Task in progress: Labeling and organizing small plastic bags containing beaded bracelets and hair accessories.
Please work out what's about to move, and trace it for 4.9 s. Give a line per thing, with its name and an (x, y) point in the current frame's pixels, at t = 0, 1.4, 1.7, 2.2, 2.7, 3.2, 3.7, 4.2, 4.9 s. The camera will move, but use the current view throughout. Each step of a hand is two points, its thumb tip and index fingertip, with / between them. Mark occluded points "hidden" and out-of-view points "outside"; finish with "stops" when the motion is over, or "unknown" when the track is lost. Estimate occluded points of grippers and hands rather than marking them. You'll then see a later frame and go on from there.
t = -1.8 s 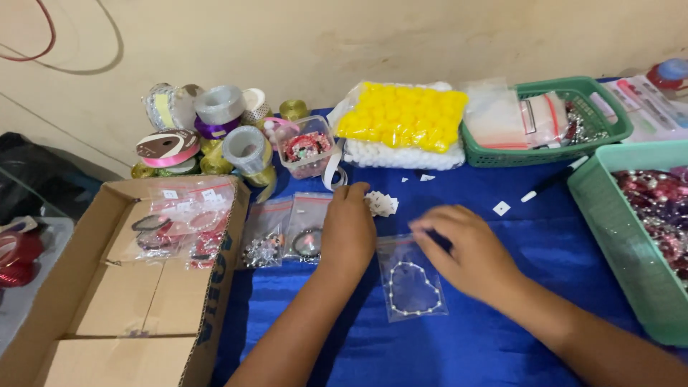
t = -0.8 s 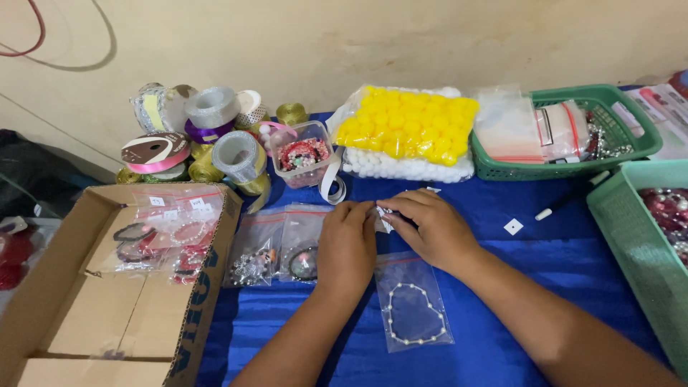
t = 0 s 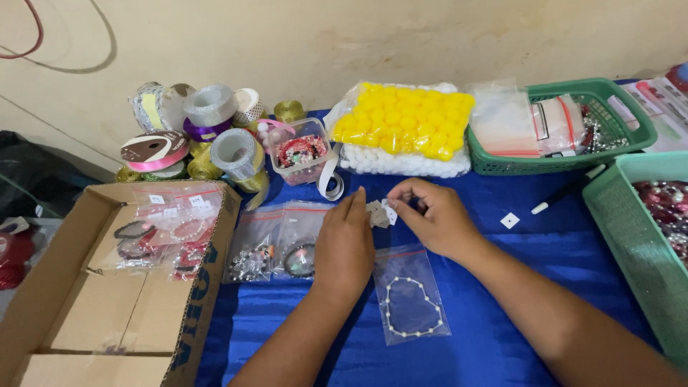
small white paper label: (389, 213) (401, 266) (402, 267) (403, 266) (403, 266) (404, 266) (402, 265) (404, 266) hidden
left hand: (367, 216)/(360, 189) (394, 283)/(383, 266) (393, 274)/(385, 266) (394, 273)/(383, 264) (395, 261)/(379, 249) (394, 264)/(379, 252) (394, 262)/(379, 251) (386, 268)/(391, 254) (387, 283)/(394, 262)
right hand: (391, 207)/(392, 203) (408, 264)/(397, 237) (406, 266)/(395, 240) (409, 265)/(398, 233) (407, 264)/(405, 228) (411, 263)/(407, 228) (407, 268)/(402, 229) (412, 272)/(403, 231) (442, 293)/(412, 257)

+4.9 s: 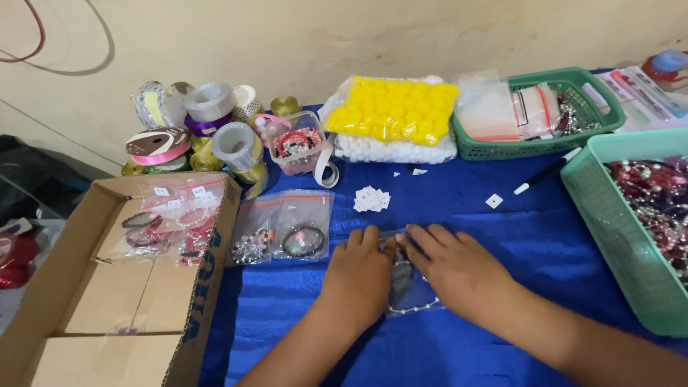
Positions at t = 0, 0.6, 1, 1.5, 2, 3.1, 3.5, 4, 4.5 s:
left hand: (382, 267)/(389, 248) (403, 288)/(385, 251) (405, 300)/(392, 256) (395, 293)/(393, 261) (395, 293)/(403, 256) (398, 280)/(402, 258) (402, 289)/(397, 259) (406, 295)/(396, 260) (393, 290)/(395, 270)
right hand: (434, 274)/(405, 242) (444, 283)/(401, 250) (439, 281)/(408, 245) (439, 281)/(413, 251) (437, 282)/(411, 258) (435, 280)/(412, 255) (436, 281)/(410, 253) (441, 282)/(416, 260) (425, 271)/(414, 243)

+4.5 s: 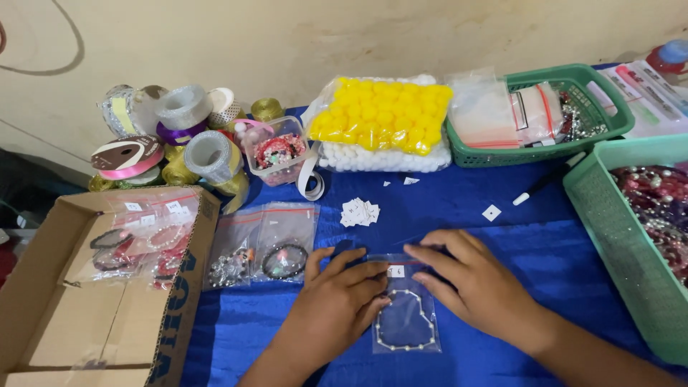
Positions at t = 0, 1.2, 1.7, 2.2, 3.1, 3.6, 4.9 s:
clear zip bag with white pearl bracelet: (404, 304) (345, 304) (161, 223) (168, 216) (167, 222) stops
clear zip bag with black and silver bead bracelet: (233, 252) (233, 252) (233, 252) (233, 252) (275, 238) (385, 306) (409, 309)
small white paper label: (396, 271) (349, 268) (243, 226) (176, 199) stops
left hand: (384, 306)/(386, 284) (317, 306)/(312, 299) (138, 213)/(138, 210) (188, 211)/(185, 225) (224, 242)/(190, 213) (365, 311)/(367, 282) (353, 216)/(348, 210)
right hand: (418, 286)/(407, 255) (419, 303)/(424, 228) (186, 228)/(175, 176) (279, 228)/(271, 221) (284, 281)/(268, 270) (409, 363)/(398, 326) (366, 219)/(363, 208)

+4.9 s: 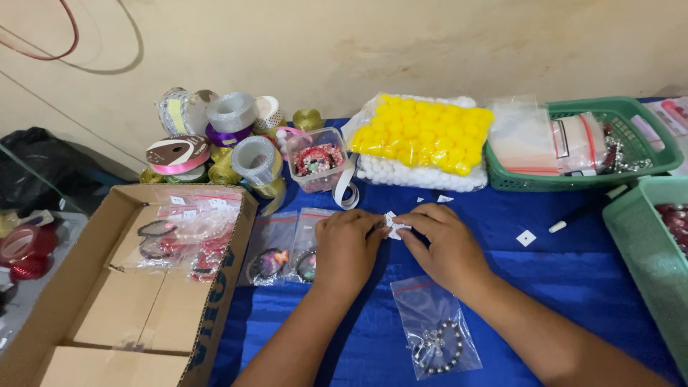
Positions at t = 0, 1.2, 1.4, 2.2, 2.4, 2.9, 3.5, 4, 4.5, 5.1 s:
small white paper label: hidden hidden hidden hidden hidden (385, 224) (386, 208) (437, 291) (434, 299) (430, 298)
left hand: (387, 230)/(382, 223) (378, 226)/(377, 225) (378, 224)/(376, 226) (379, 225)/(379, 225) (379, 225)/(379, 225) (372, 216)/(374, 218) (377, 213)/(375, 213) (416, 306)/(426, 291) (416, 311)/(423, 299) (426, 331)/(424, 309)
right hand: (400, 234)/(398, 223) (407, 243)/(394, 228) (405, 243)/(394, 227) (407, 246)/(396, 229) (408, 245)/(395, 228) (408, 245)/(393, 227) (417, 235)/(398, 225) (513, 177)/(497, 174) (461, 302)/(447, 286) (443, 343)/(437, 302)

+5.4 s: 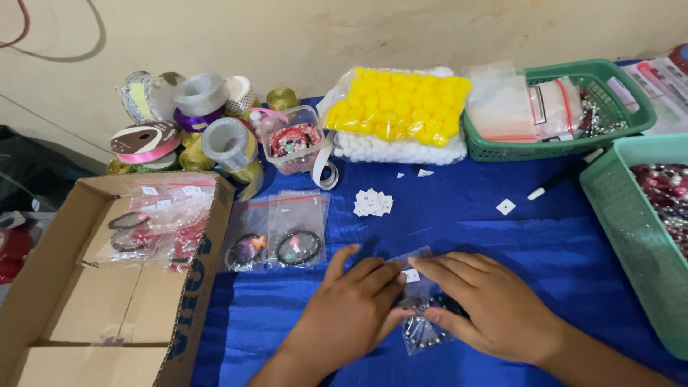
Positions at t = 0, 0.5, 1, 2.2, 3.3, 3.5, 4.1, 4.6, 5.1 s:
clear zip bag with black and silver bead bracelet: (419, 302) (417, 301) (417, 300) (424, 301) (423, 290) (423, 290) (420, 287) (425, 258) (427, 244)
small white paper label: (411, 275) (409, 275) (409, 274) (410, 275) (414, 265) (413, 264) (414, 261) (424, 234) (424, 220)
left hand: (409, 317)/(401, 285) (408, 301)/(401, 282) (409, 321)/(406, 286) (406, 309)/(397, 296) (402, 302)/(397, 264) (402, 302)/(397, 263) (409, 312)/(400, 255) (411, 307)/(398, 260) (409, 306)/(395, 255)
right hand: (427, 317)/(417, 262) (429, 328)/(420, 278) (430, 331)/(419, 283) (446, 292)/(437, 281) (442, 317)/(424, 284) (447, 302)/(431, 283) (440, 322)/(435, 297) (442, 299)/(435, 262) (441, 302)/(433, 255)

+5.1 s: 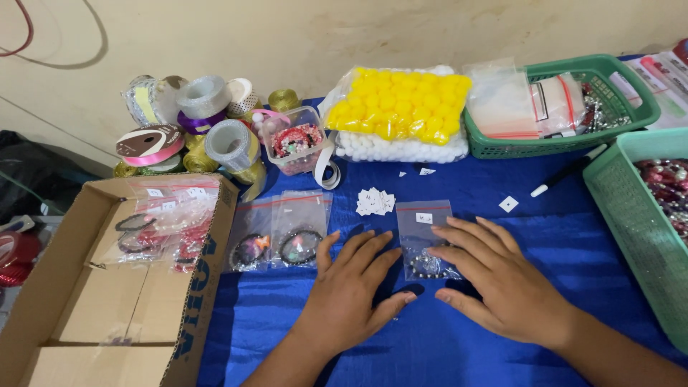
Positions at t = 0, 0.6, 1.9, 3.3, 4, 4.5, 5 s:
clear zip bag with black and silver bead bracelet: (428, 241) (428, 236) (426, 289) (438, 293) stops
small white paper label: (424, 217) (425, 216) (420, 266) (423, 268) (434, 255) (431, 265) (427, 266)
left hand: (410, 301)/(396, 252) (429, 305)/(416, 238) (412, 291)/(399, 250) (415, 276)/(402, 233) (418, 283)/(416, 263) (421, 290)/(418, 270) (421, 290)/(416, 270)
right hand: (442, 298)/(433, 252) (439, 289)/(436, 236) (443, 270)/(439, 223) (436, 279)/(435, 265) (449, 263)/(441, 251) (444, 269)/(440, 259) (438, 274)/(437, 263)

